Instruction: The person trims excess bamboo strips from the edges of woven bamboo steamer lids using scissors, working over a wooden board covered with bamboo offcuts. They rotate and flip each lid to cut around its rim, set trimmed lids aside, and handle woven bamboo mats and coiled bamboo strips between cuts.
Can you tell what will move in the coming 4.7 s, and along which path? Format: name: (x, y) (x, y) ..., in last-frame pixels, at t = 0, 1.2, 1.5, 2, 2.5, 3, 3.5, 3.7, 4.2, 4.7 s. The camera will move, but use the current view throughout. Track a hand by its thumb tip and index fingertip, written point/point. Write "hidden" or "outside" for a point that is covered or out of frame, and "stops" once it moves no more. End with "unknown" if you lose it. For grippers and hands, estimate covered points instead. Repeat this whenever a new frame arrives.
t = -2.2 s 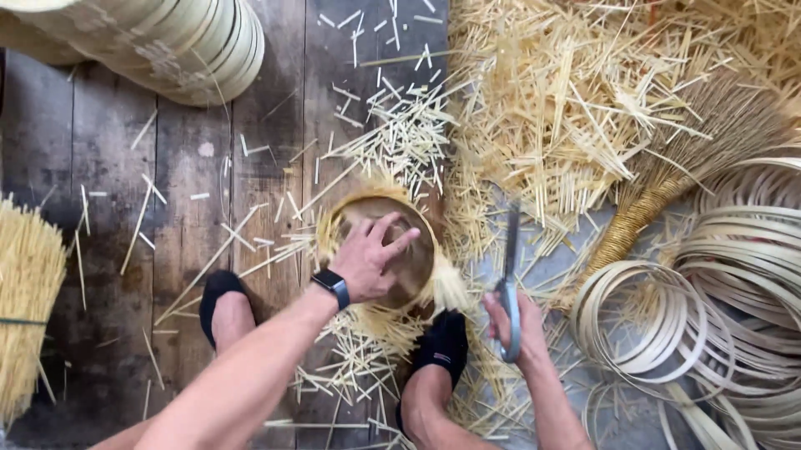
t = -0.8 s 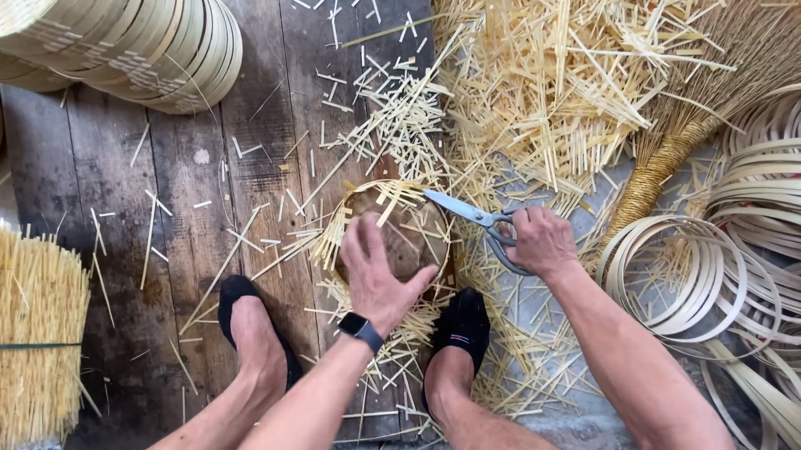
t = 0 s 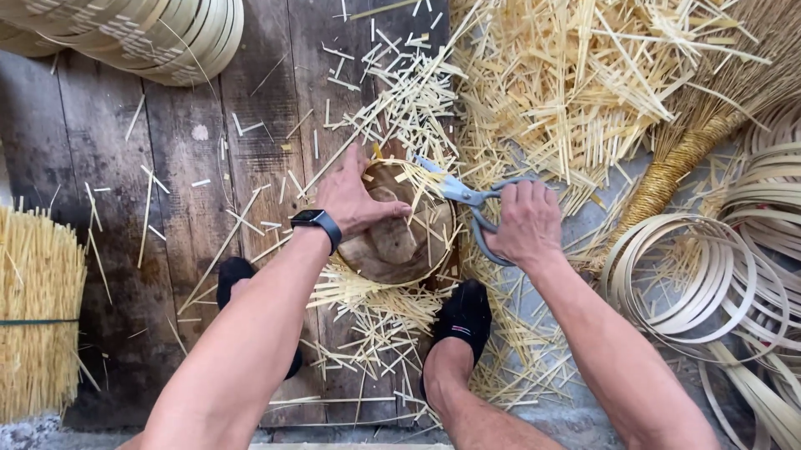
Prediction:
gray metal scissors: (473, 198) (484, 205) (486, 208) (482, 206) (482, 202) (470, 202) (469, 200) (482, 207) (541, 185) (531, 205)
round woven bamboo lid: (394, 225) (395, 231) (394, 236) (391, 228) (392, 227) (400, 233) (395, 233) (393, 234) (401, 236) (405, 249)
round wooden disc with handle: (394, 228) (395, 233) (394, 236) (391, 228) (392, 227) (400, 233) (395, 233) (393, 234) (401, 236) (405, 251)
left hand: (409, 210)/(350, 140) (401, 254)/(400, 198) (383, 260)/(418, 213) (431, 264)/(410, 208) (426, 253)/(383, 186) (413, 262)/(402, 193) (405, 262)/(410, 194) (400, 259)/(415, 201) (404, 264)/(428, 214) (424, 189)/(411, 189)
right hand: (477, 217)/(509, 200) (499, 217)/(520, 207) (517, 216)/(528, 218) (501, 223)/(522, 216) (502, 218)/(522, 210) (487, 220)/(516, 200) (508, 218)/(515, 210) (504, 225)/(522, 215) (527, 218)/(557, 219) (458, 239)/(462, 239)

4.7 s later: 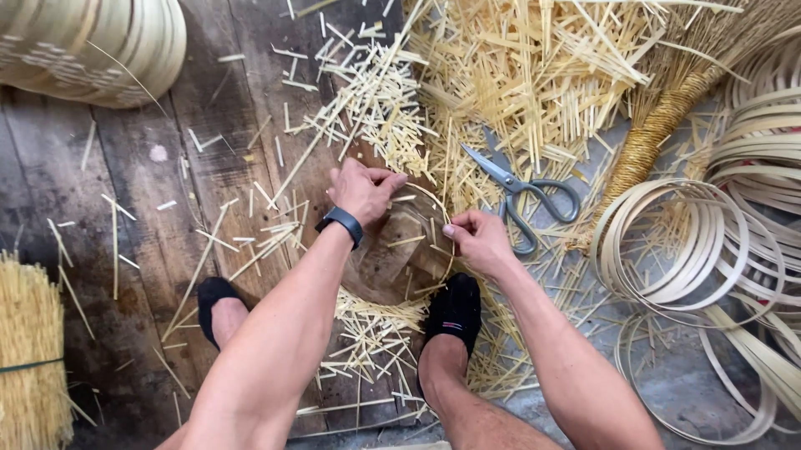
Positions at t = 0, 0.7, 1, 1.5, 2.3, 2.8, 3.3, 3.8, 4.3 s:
round woven bamboo lid: (393, 244) (389, 245) (391, 243) (386, 223) (354, 241) (330, 219) outside outside outside
round wooden disc with handle: (393, 245) (390, 245) (389, 239) (386, 221) (429, 254) (495, 213) (502, 215) (494, 220) (368, 221)
left hand: (406, 180)/(393, 181) (336, 220)/(331, 216) (328, 223)/(328, 220) (351, 247)/(354, 240) (289, 204)/(314, 208) (394, 244)/(389, 213) outside outside (297, 208)/(300, 191)
right hand: (446, 228)/(450, 227) (444, 250)/(450, 240) (448, 249)/(446, 240) (440, 249)/(438, 251) (437, 280)/(454, 230) (484, 221)/(516, 189) (496, 230)/(528, 200) (490, 232)/(521, 201) (437, 190)/(420, 196)

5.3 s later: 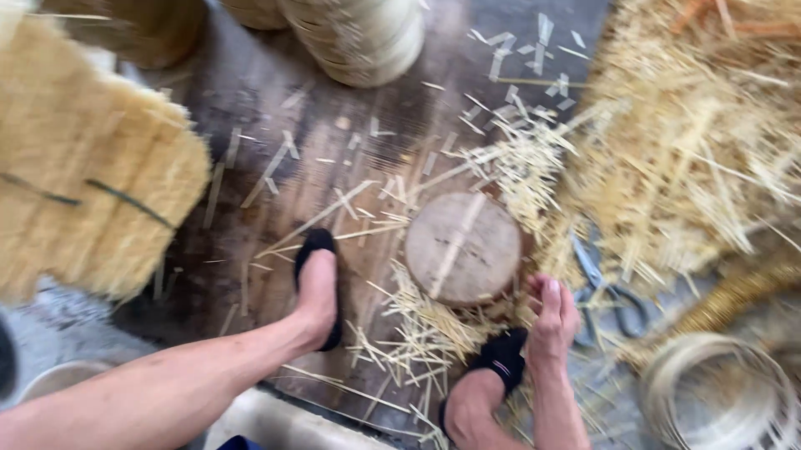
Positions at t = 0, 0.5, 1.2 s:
square woven bamboo mat: hidden (481, 256) (463, 247)
left hand: (320, 240)/(338, 247) (437, 278)/(437, 234) (402, 218)/(367, 176)
right hand: (554, 283)/(540, 277) (521, 299)/(527, 287) (670, 412)/(698, 419)

